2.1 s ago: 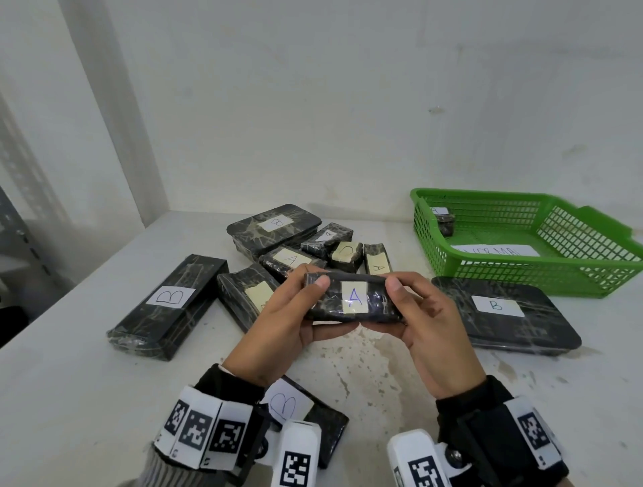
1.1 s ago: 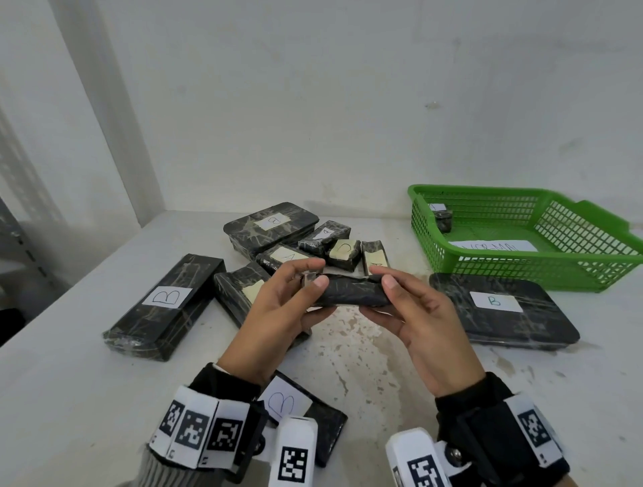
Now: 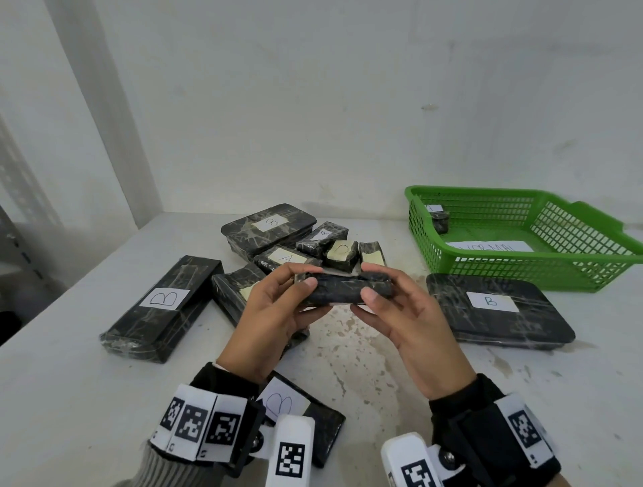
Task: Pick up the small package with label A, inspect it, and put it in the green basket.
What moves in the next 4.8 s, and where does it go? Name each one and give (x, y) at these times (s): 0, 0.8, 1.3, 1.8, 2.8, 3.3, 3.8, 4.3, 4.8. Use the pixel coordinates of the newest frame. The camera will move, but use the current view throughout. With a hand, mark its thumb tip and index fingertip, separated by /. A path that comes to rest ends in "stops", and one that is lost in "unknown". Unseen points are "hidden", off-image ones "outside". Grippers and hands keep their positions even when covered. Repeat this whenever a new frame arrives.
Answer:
small black package labeled A: (344, 288) (345, 293) (345, 291) (350, 294) (354, 288) (342, 287) (347, 293) (351, 299) (351, 305)
left hand: (317, 281)/(322, 275) (333, 292)/(325, 284) (329, 296)/(327, 285) (323, 290)/(333, 282) (326, 290)/(330, 274) (309, 281)/(307, 263) (317, 275)/(322, 263) (326, 289)/(332, 276) (330, 302)/(334, 285)
right hand: (372, 294)/(363, 270) (372, 292)/(360, 275) (383, 283)/(367, 272) (386, 285)/(372, 280) (384, 285)/(372, 274) (366, 307)/(364, 267) (381, 290)/(369, 266) (388, 283)/(375, 279) (374, 291)/(375, 291)

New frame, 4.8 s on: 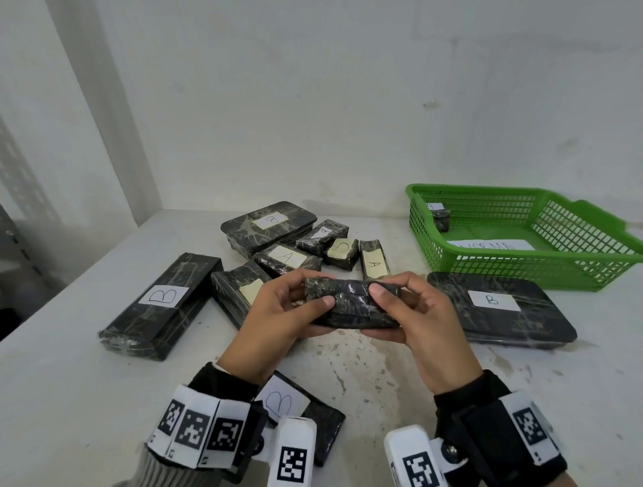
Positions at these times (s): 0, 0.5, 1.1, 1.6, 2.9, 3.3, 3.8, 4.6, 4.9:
small black package labeled A: (352, 303) (349, 299) (351, 282) (347, 283) (352, 292) (352, 288) (359, 291) (357, 295) (354, 300)
left hand: (330, 299)/(335, 283) (324, 298)/(331, 278) (329, 282)/(331, 256) (320, 287)/(321, 251) (326, 272)/(335, 274) (319, 274)/(331, 274) (333, 281)/(339, 280) (332, 292)/(336, 289) (333, 286)/(334, 292)
right hand: (375, 289)/(375, 289) (367, 295)/(371, 285) (387, 281)/(386, 267) (388, 276)/(374, 266) (401, 271)/(371, 268) (398, 271)/(368, 267) (385, 279)/(371, 274) (364, 288)/(371, 280) (361, 299)/(368, 286)

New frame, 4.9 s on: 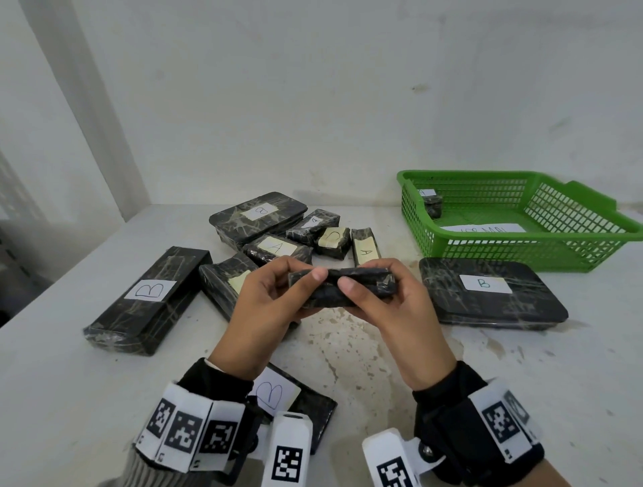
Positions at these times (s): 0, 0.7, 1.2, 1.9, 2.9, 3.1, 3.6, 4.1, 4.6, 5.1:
small black package labeled A: (342, 286) (345, 288) (329, 269) (341, 278) (345, 285) (340, 280) (335, 283) (341, 259) (343, 277) (347, 286)
left hand: (320, 273)/(321, 279) (325, 277)/(327, 276) (298, 258)/(309, 261) (337, 280)/(339, 263) (342, 282)/(346, 273) (335, 283)/(331, 252) (326, 307)/(317, 248) (333, 268)/(333, 248) (328, 281)/(334, 266) (335, 282)/(343, 276)
right hand: (348, 285)/(356, 273) (350, 286)/(360, 273) (383, 258)/(354, 249) (370, 265)/(350, 246) (357, 271)/(345, 264) (359, 278)/(348, 268) (356, 278)/(365, 233) (359, 278)/(353, 241) (361, 271)/(349, 263) (362, 276)/(350, 275)

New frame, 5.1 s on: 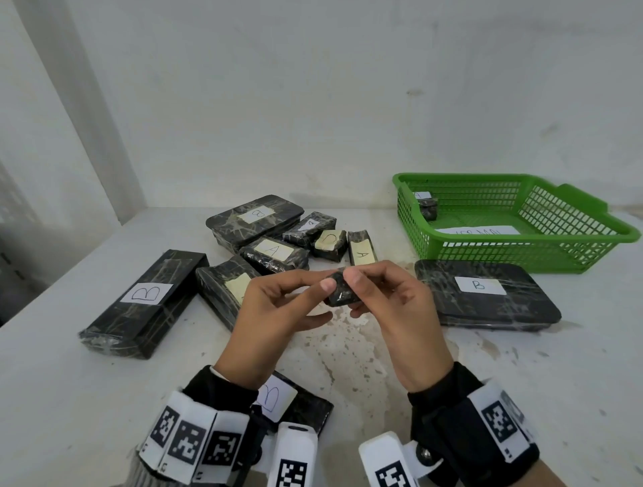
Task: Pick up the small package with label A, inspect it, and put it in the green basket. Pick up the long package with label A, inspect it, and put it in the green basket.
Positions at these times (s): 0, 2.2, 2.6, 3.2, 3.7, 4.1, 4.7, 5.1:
small black package labeled A: (343, 288) hidden hidden (461, 209) stops
long black package labeled A: (362, 250) (362, 250) (362, 250) (362, 250) (362, 250) (364, 255) (333, 284) (323, 286)

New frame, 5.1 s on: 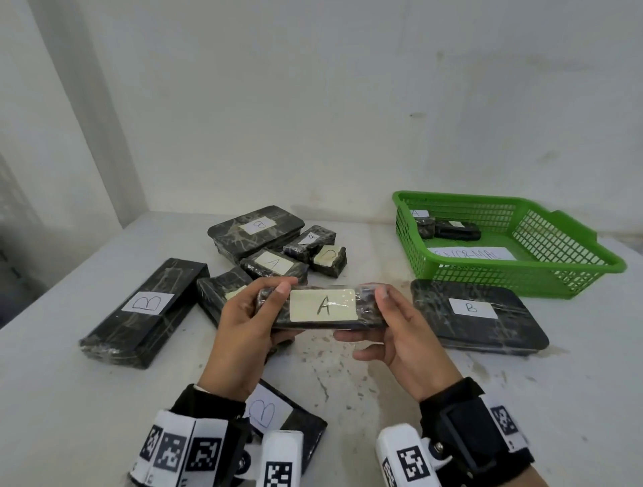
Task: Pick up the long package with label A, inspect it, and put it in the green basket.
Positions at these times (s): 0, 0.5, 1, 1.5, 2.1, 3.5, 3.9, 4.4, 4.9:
long black package labeled A: (323, 306) (327, 300) (339, 305) (337, 311) (331, 313) (331, 298) (326, 297) (335, 299) (337, 301)
left hand: (286, 284)/(298, 281) (284, 283)/(296, 276) (310, 290)/(305, 289) (314, 289)/(303, 298) (305, 296)/(296, 303) (305, 304)/(290, 266) (292, 286)/(299, 284) (297, 287)/(307, 293) (300, 285)/(299, 299)
right hand: (379, 291)/(355, 294) (393, 287)/(368, 281) (394, 284)/(383, 292) (373, 297)/(379, 303) (360, 308)/(373, 306) (383, 296)/(367, 278) (397, 280)/(357, 283) (405, 285)/(369, 289) (415, 283)/(373, 290)

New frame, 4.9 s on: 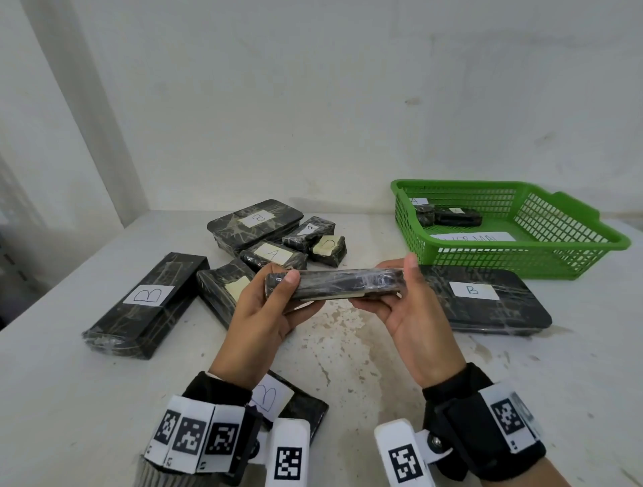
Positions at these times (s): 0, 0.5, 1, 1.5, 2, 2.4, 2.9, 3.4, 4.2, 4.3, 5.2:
long black package labeled A: (335, 284) (338, 285) (339, 289) (343, 293) (342, 296) (344, 294) (342, 292) (337, 275) (335, 276) (340, 276) (343, 287)
left hand: (296, 268)/(297, 284) (291, 260)/(304, 278) (309, 280)/(302, 284) (322, 288)/(302, 295) (336, 293)/(309, 293) (331, 291)/(304, 296) (310, 293)/(298, 298) (284, 258)/(289, 249) (290, 272)/(293, 253) (302, 269)/(299, 250) (311, 272)/(303, 274)
right hand: (412, 261)/(370, 272) (407, 261)/(373, 276) (372, 276)/(378, 290) (364, 284)/(382, 295) (345, 298)/(379, 294) (358, 286)/(382, 290) (372, 277)/(379, 286) (366, 286)/(387, 266) (396, 263)/(376, 243) (398, 264)/(383, 244) (394, 265)/(369, 272)

